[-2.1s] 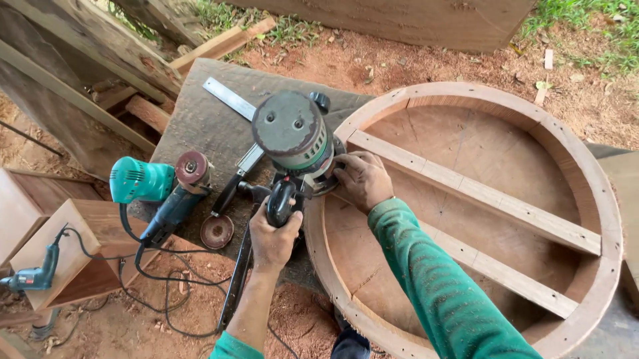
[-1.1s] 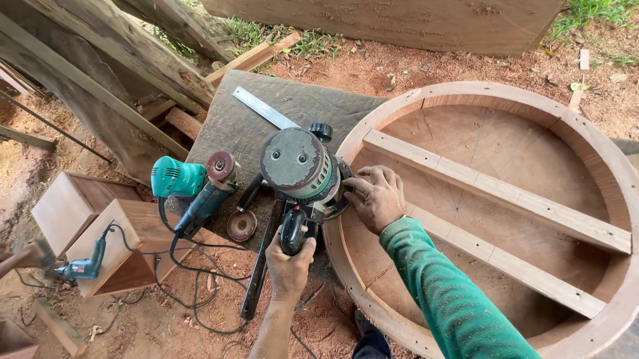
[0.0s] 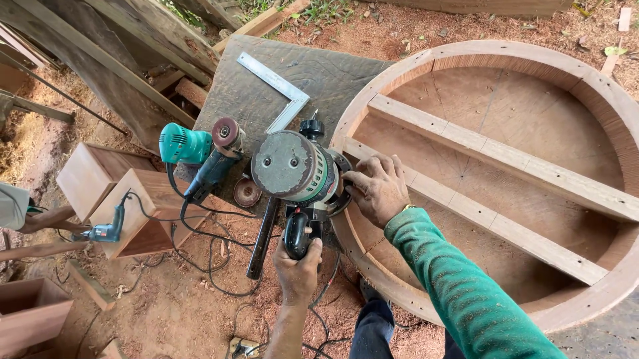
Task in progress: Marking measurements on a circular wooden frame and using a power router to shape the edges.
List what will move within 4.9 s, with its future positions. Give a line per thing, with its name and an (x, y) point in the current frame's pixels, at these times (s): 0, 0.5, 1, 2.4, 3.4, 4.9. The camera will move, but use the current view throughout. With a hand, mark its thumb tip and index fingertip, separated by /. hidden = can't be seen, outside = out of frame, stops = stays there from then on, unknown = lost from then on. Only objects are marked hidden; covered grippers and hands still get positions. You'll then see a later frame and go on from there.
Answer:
green and grey power router: (297, 176) (300, 194) (300, 210) (336, 266) (389, 290) (469, 339)
left hand: (317, 240)/(311, 233) (325, 257)/(319, 249) (330, 271)/(323, 263) (368, 323)/(361, 320) (398, 351)/(391, 341) outside
right hand: (349, 191)/(346, 176) (354, 203)/(349, 190) (354, 215)/(348, 201) (313, 221)/(317, 218) (364, 232)/(367, 232) (473, 279)/(471, 276)

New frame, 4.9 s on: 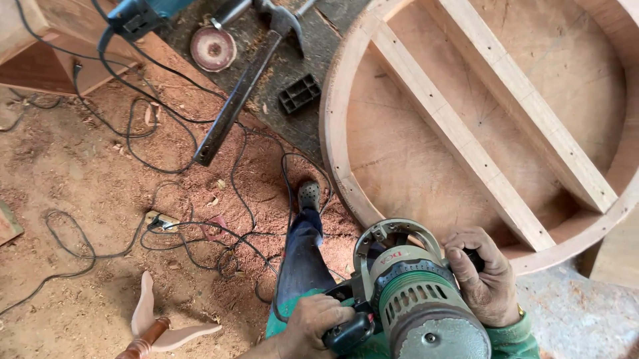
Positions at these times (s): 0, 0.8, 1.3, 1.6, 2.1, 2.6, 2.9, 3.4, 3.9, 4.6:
green and grey power router: (417, 302) (460, 349) outside outside outside outside outside outside outside outside
left hand: (348, 340)/(351, 319) outside/(386, 347) outside outside outside outside outside outside outside/(618, 358) (622, 324)/(636, 304)
right hand: (452, 252)/(449, 248) (504, 299)/(499, 296) (548, 324)/(540, 322) (554, 326)/(547, 322) (580, 326)/(570, 328) (612, 333)/(598, 337) outside/(638, 343) outside outside outside

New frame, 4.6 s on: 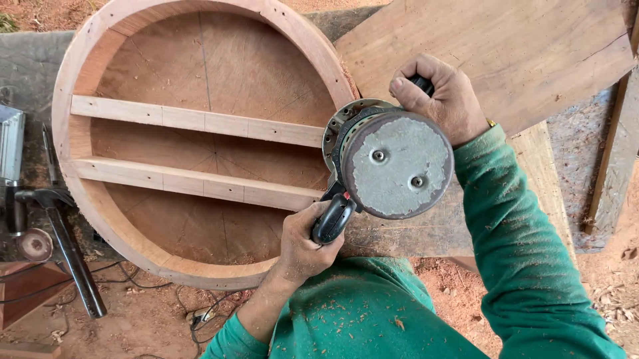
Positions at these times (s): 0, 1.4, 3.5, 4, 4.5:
green and grey power router: (387, 162) (365, 67) outside outside outside
left hand: (341, 228)/(342, 206) (333, 158)/(325, 153) (241, 59)/(230, 49) (203, 44)/(193, 35) (172, 33)/(161, 24)
right hand: (396, 85)/(400, 90) outside unknown

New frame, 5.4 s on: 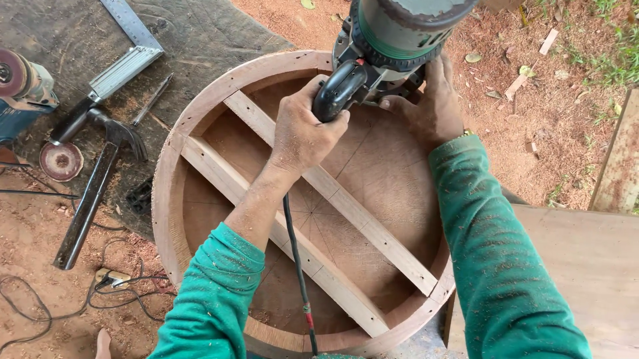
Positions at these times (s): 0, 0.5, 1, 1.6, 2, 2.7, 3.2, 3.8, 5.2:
green and grey power router: (394, 35) (354, 26) (316, 19) (261, 15) (230, 29) (198, 46) (156, 62) (135, 83) (129, 184)
left hand: (347, 111)/(341, 99) (324, 101)/(317, 93) (298, 100)/(289, 88) (257, 103)/(248, 91) (234, 115)/(223, 105) (208, 131)/(200, 123) (182, 152)/(172, 145) (168, 174)/(157, 168) (166, 265)/(151, 255)
right hand: (383, 103)/(419, 45) (358, 93)/(391, 20) (334, 85)/(354, 4) (298, 82)/(307, 3) (279, 90)/(279, 14) (252, 102)/(250, 24) (230, 116)/(222, 43) (214, 131)/(202, 62) (93, 126)/(99, 113)

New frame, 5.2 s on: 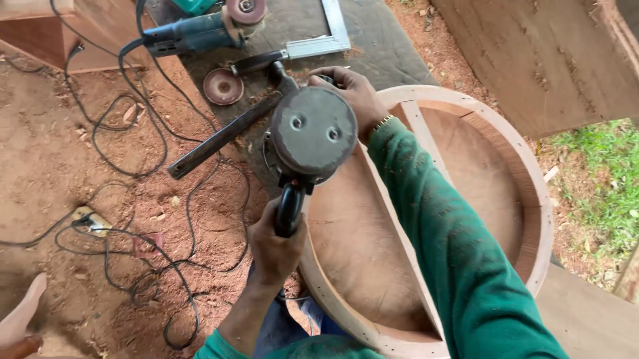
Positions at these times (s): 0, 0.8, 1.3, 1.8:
green and grey power router: (310, 136) (333, 170) (321, 152) (333, 124)
left hand: (301, 216)/(291, 202) (304, 238)/(301, 224) (289, 225)/(287, 212) (299, 206)/(299, 194)
right hand: (314, 82)/(309, 75) (363, 126)/(363, 123) (365, 118)/(360, 117) unknown

